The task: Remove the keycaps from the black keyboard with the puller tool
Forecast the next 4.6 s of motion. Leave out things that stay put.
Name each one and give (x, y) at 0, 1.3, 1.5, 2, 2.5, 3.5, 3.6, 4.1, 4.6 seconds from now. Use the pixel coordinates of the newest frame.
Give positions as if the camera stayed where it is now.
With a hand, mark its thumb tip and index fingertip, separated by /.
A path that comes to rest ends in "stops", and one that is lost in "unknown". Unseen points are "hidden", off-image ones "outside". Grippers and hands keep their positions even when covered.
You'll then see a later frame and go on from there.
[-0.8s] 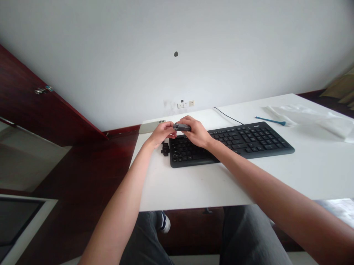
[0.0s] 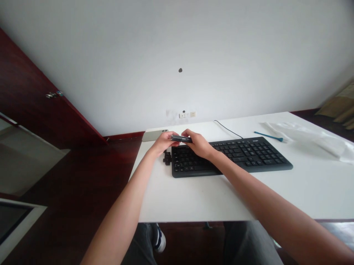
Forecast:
dark gray keycap puller: (181, 138) (181, 136) (182, 135) (205, 113) (208, 131) (205, 138) (204, 138) (204, 137) (200, 134)
left hand: (181, 140)/(180, 139) (173, 137)/(173, 134) (173, 136)/(174, 134) (179, 135)/(180, 132) (188, 141)/(187, 141) (187, 148)/(186, 147) stops
right hand: (186, 141)/(183, 139) (184, 140)/(183, 137) (182, 140)/(183, 136) (196, 116)/(191, 126) (192, 134)/(193, 134) (193, 140)/(191, 141) (193, 141)/(190, 142) (193, 140)/(192, 144) (192, 141)/(192, 146)

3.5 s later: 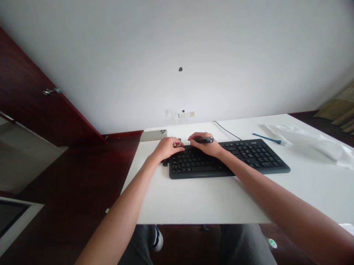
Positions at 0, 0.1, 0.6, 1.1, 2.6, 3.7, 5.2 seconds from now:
dark gray keycap puller: (204, 140) (203, 140) (202, 139) (198, 136) (194, 135) (193, 136) (193, 132)
right hand: (192, 142)/(189, 142) (192, 142)/(188, 143) (191, 142)/(190, 145) (191, 143)/(190, 148) (188, 147)/(186, 147) (188, 147)/(187, 146) (192, 144)/(193, 150)

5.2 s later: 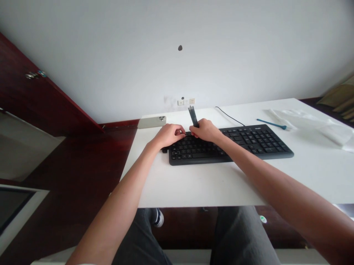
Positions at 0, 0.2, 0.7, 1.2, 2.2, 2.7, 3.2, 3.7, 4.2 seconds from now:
dark gray keycap puller: (194, 118) (193, 118) (194, 118) (196, 125) (191, 122) (195, 122) (192, 114) (196, 118) (197, 117)
right hand: (192, 131)/(194, 137) (193, 130)/(195, 136) (192, 131)/(194, 137) (186, 131)/(192, 137) (187, 131)/(193, 135) (185, 132)/(193, 139) (186, 130)/(190, 135) (188, 129)/(193, 133) (189, 127)/(194, 132)

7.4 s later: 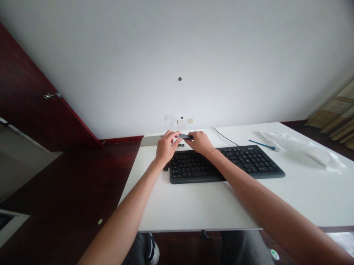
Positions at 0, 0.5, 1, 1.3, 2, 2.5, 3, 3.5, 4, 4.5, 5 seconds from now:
dark gray keycap puller: (186, 137) (210, 131) (210, 143) (209, 141) (209, 138) (210, 136) (205, 142) (201, 143) (201, 138) stops
left hand: (181, 139)/(182, 133) (191, 148)/(187, 139) (187, 143)/(187, 144) (188, 145)/(188, 146) (188, 152)/(189, 151) stops
right hand: (185, 139)/(188, 141) (200, 130)/(197, 140) (191, 145)/(194, 150) (193, 146)/(196, 153) (199, 142)/(205, 149) (201, 142)/(206, 147) (197, 146)/(203, 151) (193, 150)/(199, 155) (193, 148)/(197, 154) (192, 145)/(195, 150) (191, 146)/(196, 151)

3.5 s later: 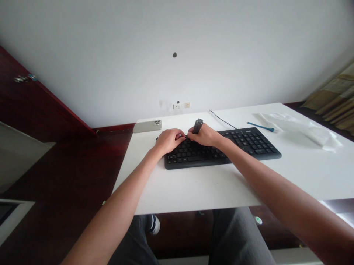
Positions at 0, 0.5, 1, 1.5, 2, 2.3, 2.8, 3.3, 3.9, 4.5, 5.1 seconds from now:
dark gray keycap puller: (197, 127) (197, 121) (195, 120) (195, 121) (190, 119) (189, 122) (188, 124) (187, 123) (198, 116) stops
right hand: (189, 135)/(195, 140) (188, 132)/(193, 138) (187, 130)/(191, 135) (187, 130)/(192, 136) (188, 133)/(193, 139) (187, 132)/(191, 138) (186, 132)/(193, 137) (186, 131)/(193, 137) (190, 124)/(196, 131) stops

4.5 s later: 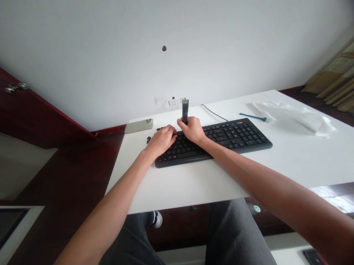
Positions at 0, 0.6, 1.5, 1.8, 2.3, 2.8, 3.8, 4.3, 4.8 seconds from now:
dark gray keycap puller: (185, 111) (185, 111) (177, 118) (174, 120) (174, 119) (175, 121) (190, 106) stops
left hand: (175, 136)/(176, 135) (175, 135)/(176, 134) (173, 135)/(174, 135) (173, 135)/(174, 135) (173, 135)/(173, 135) (174, 135)/(174, 135) (168, 128)/(170, 127) (173, 127)/(174, 127) (170, 125)/(172, 120)
right hand: (178, 120)/(184, 127) (178, 120)/(185, 127) (177, 125)/(181, 130) (175, 127)/(181, 131) (175, 129)/(181, 133) (174, 127)/(182, 133) (185, 113)/(189, 122) stops

